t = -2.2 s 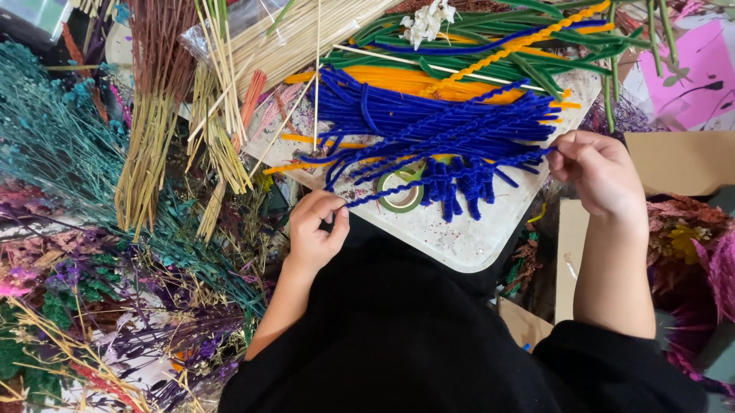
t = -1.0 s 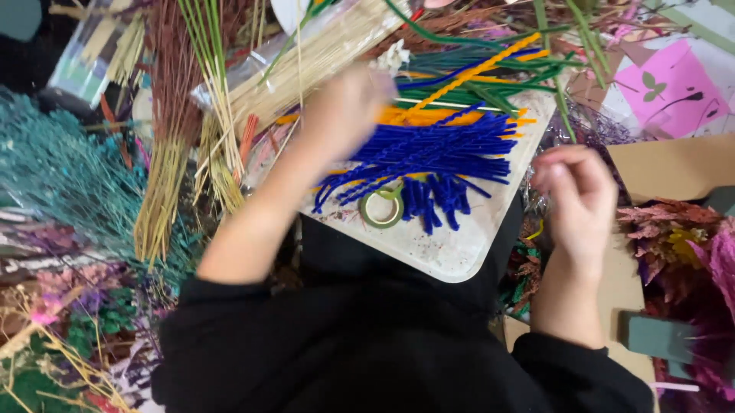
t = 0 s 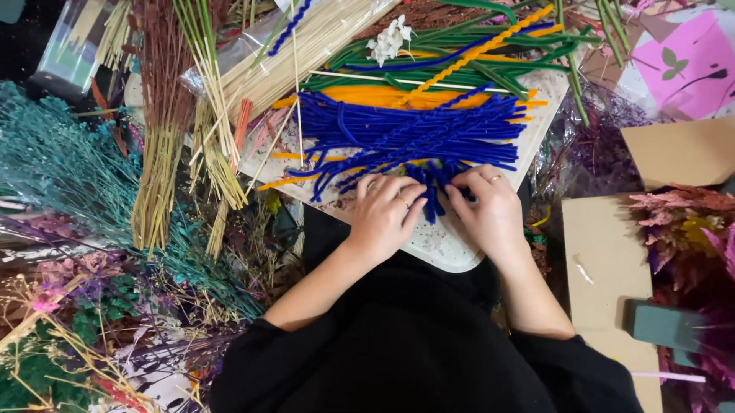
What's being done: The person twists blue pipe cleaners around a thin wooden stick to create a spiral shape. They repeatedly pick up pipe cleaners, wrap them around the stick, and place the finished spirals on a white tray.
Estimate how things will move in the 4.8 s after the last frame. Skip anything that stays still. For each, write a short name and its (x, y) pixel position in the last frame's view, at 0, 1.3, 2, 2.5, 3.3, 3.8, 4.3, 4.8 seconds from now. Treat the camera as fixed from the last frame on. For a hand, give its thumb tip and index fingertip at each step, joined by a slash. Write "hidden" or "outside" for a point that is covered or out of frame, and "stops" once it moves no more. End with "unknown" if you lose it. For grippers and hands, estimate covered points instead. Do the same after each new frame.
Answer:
blue spiral pipe cleaner: (432, 200) (437, 208) (435, 212) (433, 221) (432, 233) (433, 236) (437, 221) (439, 197)
left hand: (423, 199)/(425, 188) (417, 210)/(424, 199) (414, 216)/(416, 210) (416, 225)/(414, 219) (413, 231)/(416, 235) (405, 238)/(405, 239) (345, 244)/(335, 255) (332, 237)/(327, 250)
right hand: (450, 189)/(456, 186) (456, 208)/(454, 199) (455, 214)/(466, 193) (450, 223)/(443, 216) (448, 231)/(444, 236) (459, 232)/(462, 246) (537, 199)/(538, 214) (553, 167)/(551, 181)

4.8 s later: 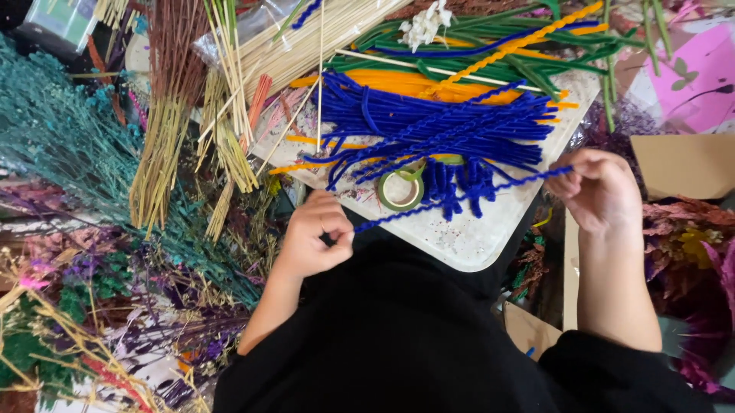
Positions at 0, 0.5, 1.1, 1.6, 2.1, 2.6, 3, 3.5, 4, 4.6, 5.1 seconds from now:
blue spiral pipe cleaner: (462, 196) (445, 152) (449, 149) (457, 158) (450, 150) (444, 154) stops
blue spiral pipe cleaner: hidden hidden hidden hidden hidden (449, 196) (457, 198) (461, 223) (462, 226) (450, 231) (446, 234)
left hand: (346, 229)/(341, 243) (349, 189)/(346, 195) (365, 181)/(360, 179) (357, 192)/(368, 191) (362, 189)/(353, 182) (366, 200)/(367, 194) (419, 212)/(422, 205) (443, 220)/(441, 214) (441, 233)/(441, 228) (435, 245)/(431, 238) (428, 245)/(426, 238)
right hand: (578, 173)/(576, 187) (549, 126)/(539, 137) (548, 120)/(538, 135) (563, 124)/(554, 127) (557, 118)/(549, 129) (446, 217)/(455, 188) (461, 212)/(463, 192) (467, 232)/(471, 208) (471, 235)/(478, 209) (468, 224)/(461, 230) (468, 225)/(461, 235)

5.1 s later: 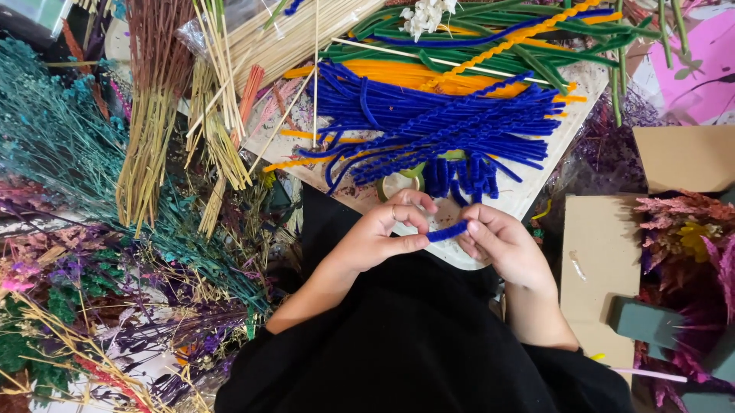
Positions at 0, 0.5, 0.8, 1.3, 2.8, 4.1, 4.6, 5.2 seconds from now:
blue spiral pipe cleaner: (448, 232) (451, 226) (457, 222) (475, 165) (453, 149) stops
blue spiral pipe cleaner: hidden hidden hidden hidden hidden (449, 215) (445, 224) (480, 190)
left hand: (430, 243)/(427, 236) (379, 235)/(383, 223) (332, 240)/(333, 236) (361, 198)/(356, 189) (373, 197)/(369, 191) (430, 222)/(428, 222) (418, 230)/(418, 227) (364, 242)/(365, 248)
right hand: (470, 222)/(463, 232) (525, 217)/(530, 231) (582, 205)/(593, 220) (600, 138)/(597, 145) (471, 168)/(477, 156) (469, 208)/(464, 209) (470, 220)/(468, 231) (600, 144)/(591, 139)

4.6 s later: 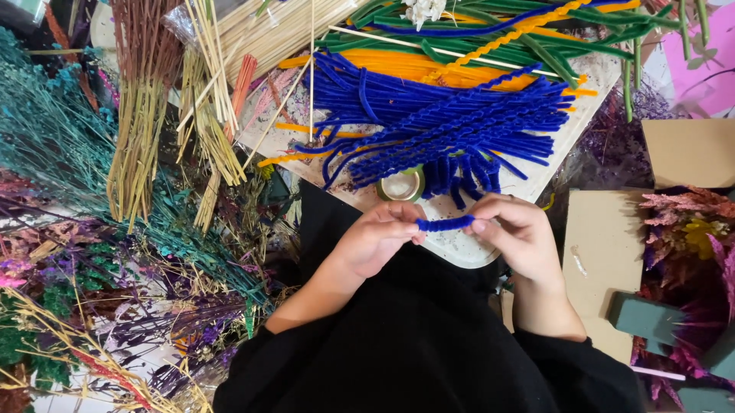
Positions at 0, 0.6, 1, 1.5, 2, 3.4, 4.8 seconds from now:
blue spiral pipe cleaner: (446, 224) (483, 188) (465, 155) (458, 154) (453, 158) stops
blue spiral pipe cleaner: hidden hidden hidden hidden (478, 193) (459, 223) (462, 234)
left hand: (417, 229)/(418, 226) (362, 241)/(363, 247) (353, 209)/(351, 212) (358, 195)/(352, 186) (376, 216)/(374, 215) (449, 225)/(454, 209) (443, 244)/(444, 237)
right hand: (471, 220)/(469, 231) (609, 141)/(600, 136) (589, 130)/(580, 141) (574, 119)/(567, 133) (466, 190)/(482, 187) (478, 220)/(476, 213) (476, 225)/(473, 218)

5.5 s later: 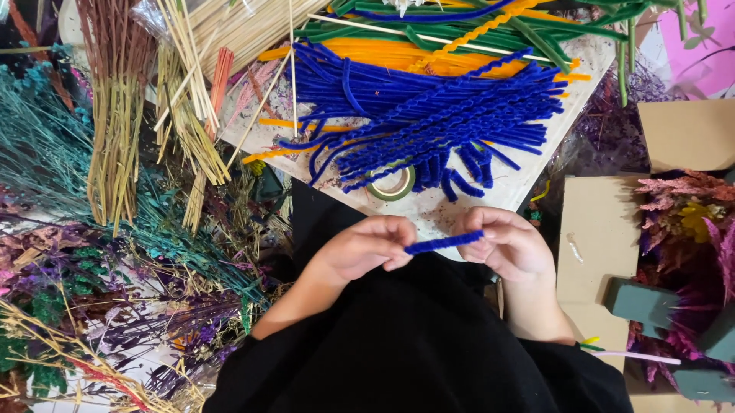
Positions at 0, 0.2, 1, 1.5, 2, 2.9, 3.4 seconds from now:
blue spiral pipe cleaner: (444, 242) (447, 220) (469, 156) (469, 160) (468, 159) (448, 142) (446, 144)
left hand: (401, 253)/(405, 248) (356, 237)/(358, 234) (355, 202)/(357, 202) (360, 197)/(348, 187) (356, 191)/(354, 189) (345, 173)/(339, 164) (362, 193)/(367, 193)
right hand: (485, 230)/(481, 237) (537, 209)/(537, 216) (587, 125)/(584, 128) (584, 125)/(578, 129) (578, 124)/(571, 124) (583, 92)/(589, 78) (470, 197)/(478, 179)

